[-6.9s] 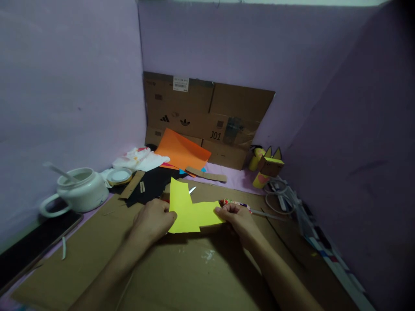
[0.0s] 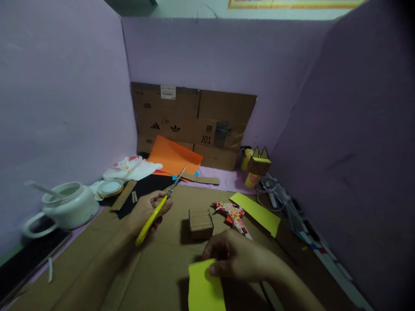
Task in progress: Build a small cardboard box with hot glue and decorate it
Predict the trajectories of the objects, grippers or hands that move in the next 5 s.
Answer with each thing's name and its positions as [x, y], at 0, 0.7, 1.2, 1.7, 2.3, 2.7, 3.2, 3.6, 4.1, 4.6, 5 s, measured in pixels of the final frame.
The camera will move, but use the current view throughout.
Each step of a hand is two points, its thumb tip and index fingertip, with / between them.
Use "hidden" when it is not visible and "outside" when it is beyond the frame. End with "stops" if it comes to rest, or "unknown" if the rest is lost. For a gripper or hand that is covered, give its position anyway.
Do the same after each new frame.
small yellow paper piece: [206, 287] [207, 302] outside outside [234, 221] [208, 230] [203, 232] [192, 217] [208, 216] [212, 203] [200, 213]
scissors with red and yellow handles: [163, 200] [191, 228] [167, 200] [166, 202] [164, 196] [164, 203] [179, 218] [170, 206] [172, 208] [163, 214] [158, 217]
left hand: [175, 200]/[170, 200] [181, 232]/[191, 225] [166, 204]/[167, 194] [168, 204]/[167, 192] [169, 201]/[166, 190] [179, 202]/[175, 200] [194, 233]/[190, 212] [184, 219]/[179, 201] [182, 218]/[180, 204] [165, 207]/[163, 200] [194, 212]/[187, 223]
right hand: [213, 273]/[204, 269] [212, 220]/[217, 238] outside/[200, 310] outside/[218, 298] [237, 221]/[231, 208] [209, 227]/[204, 222] [201, 229]/[203, 228] [220, 216]/[223, 209] [216, 220]/[222, 226] [220, 209]/[226, 213] [209, 212]/[219, 222]

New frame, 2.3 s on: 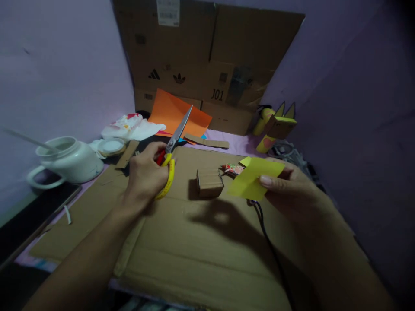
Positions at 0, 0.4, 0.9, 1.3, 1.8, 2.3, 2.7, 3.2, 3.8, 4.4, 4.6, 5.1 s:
small yellow paper piece: [254, 178] [220, 186] [214, 188] [202, 173] [222, 173] [223, 162] [209, 170] [195, 159] [191, 170] stops
scissors with red and yellow handles: [169, 153] [170, 158] [187, 174] [177, 162] [179, 165] [168, 172] [164, 175] stops
small cardboard box: [209, 181] [209, 181] [209, 181] [209, 181] [209, 181] [209, 181] [209, 181] [212, 181] [217, 186] [215, 191] stops
left hand: [174, 159]/[170, 147] [188, 157]/[182, 156] [205, 189]/[199, 169] [193, 175]/[187, 158] [190, 175]/[187, 162] [170, 165]/[168, 159] [203, 169]/[195, 181] [185, 162]/[179, 167] [210, 204]/[205, 166] [217, 207]/[216, 190] [214, 211]/[215, 179] [214, 195]/[212, 174]
right hand: [260, 177]/[250, 164] [223, 183]/[215, 180] [214, 185]/[215, 184] [236, 173]/[238, 166] [230, 177]/[236, 183] [233, 168]/[238, 172] [219, 171]/[229, 181] [209, 191]/[215, 164] [216, 203]/[224, 170] [212, 206]/[218, 182] [214, 212]/[219, 178] [217, 206]/[219, 174]

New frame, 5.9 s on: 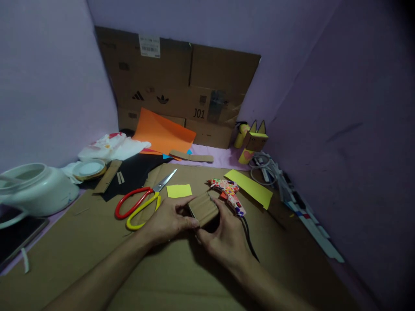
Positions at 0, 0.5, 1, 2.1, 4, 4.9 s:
small yellow paper piece: [179, 191] [179, 191] [179, 191] hidden [188, 232] [209, 222]
small cardboard box: [204, 210] [199, 209] [203, 202] [195, 206] [205, 208] [219, 194]
left hand: [200, 225]/[204, 200] [197, 222]/[200, 191] [200, 205]/[197, 188] [200, 214]/[202, 196] [196, 207]/[194, 194] [203, 230]/[205, 223]
right hand: [198, 223]/[204, 197] [195, 221]/[207, 195] [196, 216]/[212, 188] [200, 214]/[201, 190] [195, 230]/[213, 185] [235, 188]/[212, 188]

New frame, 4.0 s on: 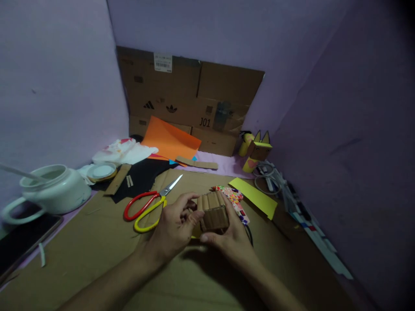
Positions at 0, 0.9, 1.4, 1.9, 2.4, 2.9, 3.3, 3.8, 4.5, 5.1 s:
small yellow paper piece: [194, 236] [215, 228] [178, 186] [183, 186] stops
small cardboard box: [213, 212] [224, 199] [223, 204] [207, 211] [200, 215] [204, 216] [209, 219] [205, 214] [211, 219] [210, 213]
left hand: [202, 212]/[200, 199] [208, 235]/[210, 229] [179, 185]/[179, 196] [205, 210]/[199, 195] [192, 195]/[200, 207] [187, 190]/[194, 208] [205, 225]/[201, 198] [203, 221]/[197, 193] [207, 228]/[200, 196] [206, 227]/[202, 192]
right hand: [200, 234]/[218, 191] [240, 195]/[218, 195] [230, 208]/[223, 194] [207, 236]/[205, 200] [233, 206]/[219, 206] [205, 237]/[209, 201] [215, 212]/[207, 205] [212, 223]/[202, 206] [210, 226]/[209, 200] [212, 227]/[212, 197]

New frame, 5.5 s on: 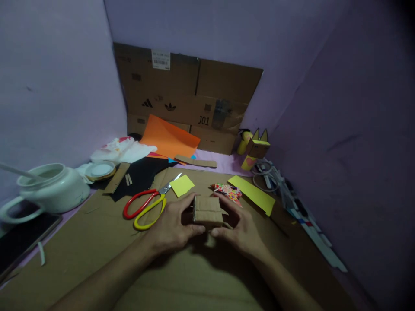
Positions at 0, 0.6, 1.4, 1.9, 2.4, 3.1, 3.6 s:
small cardboard box: [208, 211] [210, 208] [213, 205] [209, 207] [208, 209] [196, 220] [196, 219]
left hand: [205, 229]/[208, 198] [198, 226]/[193, 182] [174, 198]/[177, 189] [196, 210]/[199, 208] [195, 203]/[189, 214] [176, 188]/[176, 185] [179, 193]/[179, 186]
right hand: [209, 233]/[212, 196] [221, 217]/[214, 193] [225, 208]/[210, 195] [209, 219]/[215, 196] [212, 216]/[213, 197] [201, 239]/[204, 203] [221, 217]/[221, 194]

